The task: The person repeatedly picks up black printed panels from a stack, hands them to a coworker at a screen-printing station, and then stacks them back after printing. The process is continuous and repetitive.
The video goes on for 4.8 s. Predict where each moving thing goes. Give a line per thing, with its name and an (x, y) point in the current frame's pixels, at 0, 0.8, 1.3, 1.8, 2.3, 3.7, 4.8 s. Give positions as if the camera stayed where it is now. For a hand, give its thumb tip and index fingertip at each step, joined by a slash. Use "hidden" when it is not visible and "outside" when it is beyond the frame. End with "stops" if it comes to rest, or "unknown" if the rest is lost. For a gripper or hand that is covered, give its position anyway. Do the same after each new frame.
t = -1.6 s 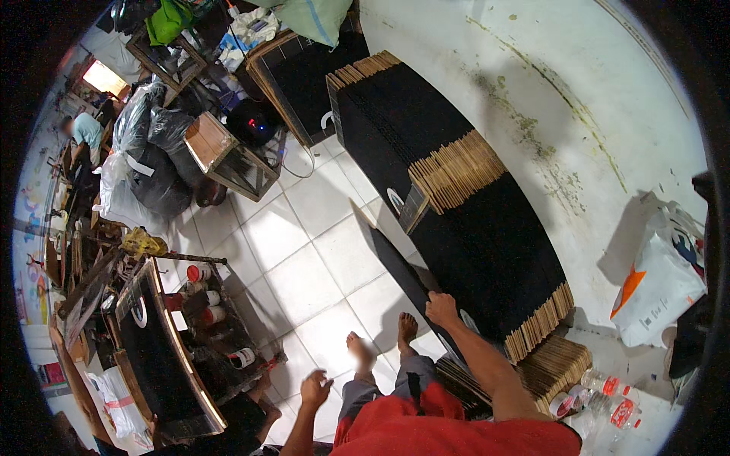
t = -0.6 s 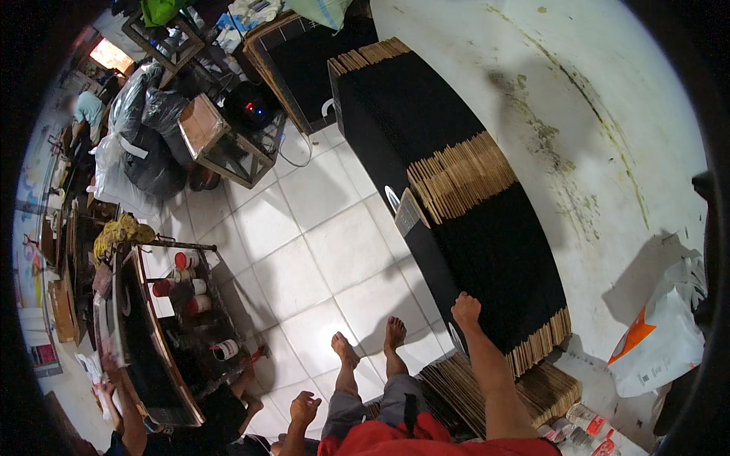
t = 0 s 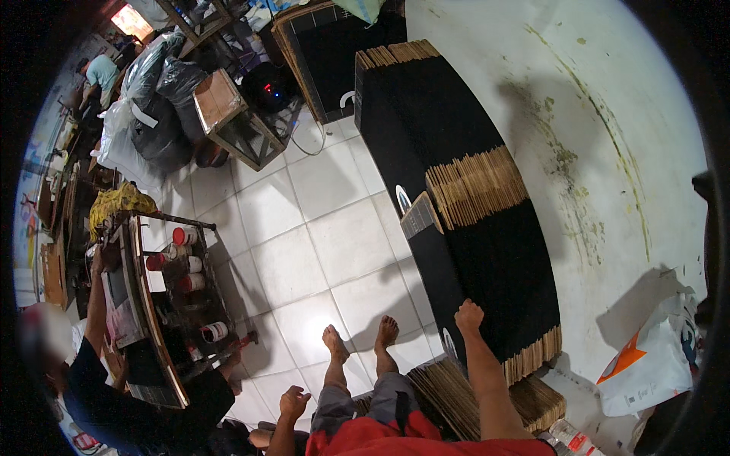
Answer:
black printed panel on board: (148, 363) (148, 363) (148, 363) (148, 363) (148, 363) (122, 333) (148, 135)
left hand: (310, 396)/(301, 390) (296, 387)/(294, 387) (296, 406)/(301, 410) (213, 403)/(216, 406) (195, 407)/(197, 405) (166, 417)/(171, 420) (42, 172)/(48, 181)
right hand: (462, 312)/(467, 307) (381, 334)/(384, 323) (399, 310)/(402, 306) (316, 322)/(319, 317) (317, 316)/(321, 313) (139, 325)/(139, 318) (346, 284)/(348, 273)

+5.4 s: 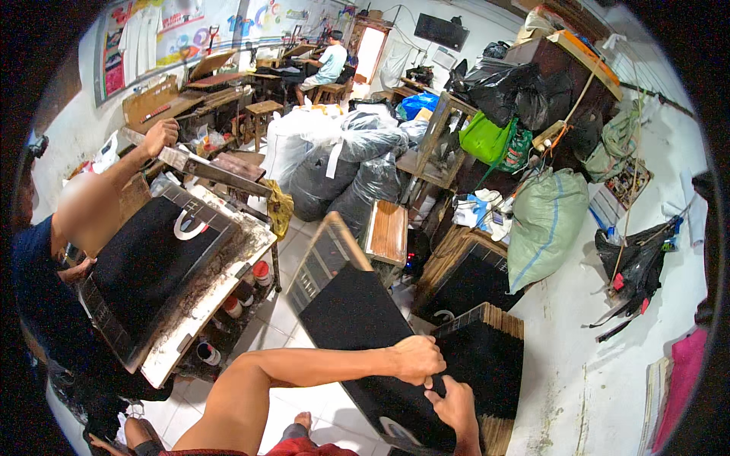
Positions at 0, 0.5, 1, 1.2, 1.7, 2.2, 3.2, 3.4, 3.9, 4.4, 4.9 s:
black printed panel on board: (371, 342) (393, 377) (426, 392) (432, 388) (445, 370) stops
left hand: (428, 383)/(427, 367) (323, 397)/(318, 384) (273, 419)/(270, 420) (329, 416)/(322, 415) (304, 442)/(302, 445) (327, 416)/(322, 418) (334, 397)/(336, 398) (259, 421)/(261, 420) (298, 453)/(295, 451) outside (194, 414)/(195, 417)
right hand: (430, 392)/(443, 384) (413, 389)/(420, 388) (443, 401)/(449, 400) (451, 394)/(457, 393) (462, 371)/(465, 373) (462, 371)/(465, 372) outside (383, 455)/(383, 455) (391, 439)/(389, 441) (388, 442)/(386, 444) (378, 446)/(377, 446)

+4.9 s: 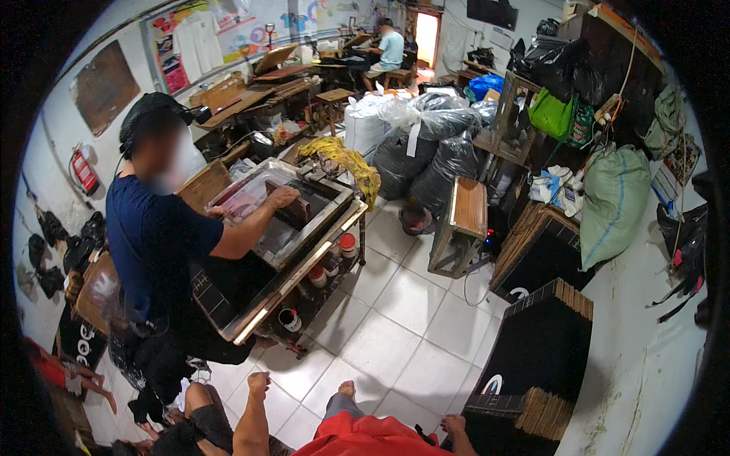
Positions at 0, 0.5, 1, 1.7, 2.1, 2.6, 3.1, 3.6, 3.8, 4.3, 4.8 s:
black printed panel on board: (242, 283) (242, 283) (242, 283) (257, 249) (322, 292) (453, 290) (509, 328) (428, 401) (419, 401) (436, 438) (456, 448)
left hand: (268, 372)/(268, 375) (227, 348)/(230, 348) (224, 340)/(228, 341) (215, 325)/(215, 331) (229, 307)/(219, 301) (404, 206)/(384, 178) (529, 258)/(500, 234) (451, 442)/(455, 426) (446, 435)/(459, 423) (320, 421)/(320, 410) (322, 439)/(317, 430)
right hand: (445, 416)/(444, 416) (412, 402)/(415, 401) (404, 403)/(406, 404) (294, 254)/(295, 255) (380, 337)/(383, 326) (480, 426)/(492, 407) outside/(416, 452) (444, 453)/(455, 447) (435, 447)/(440, 444) outside outside

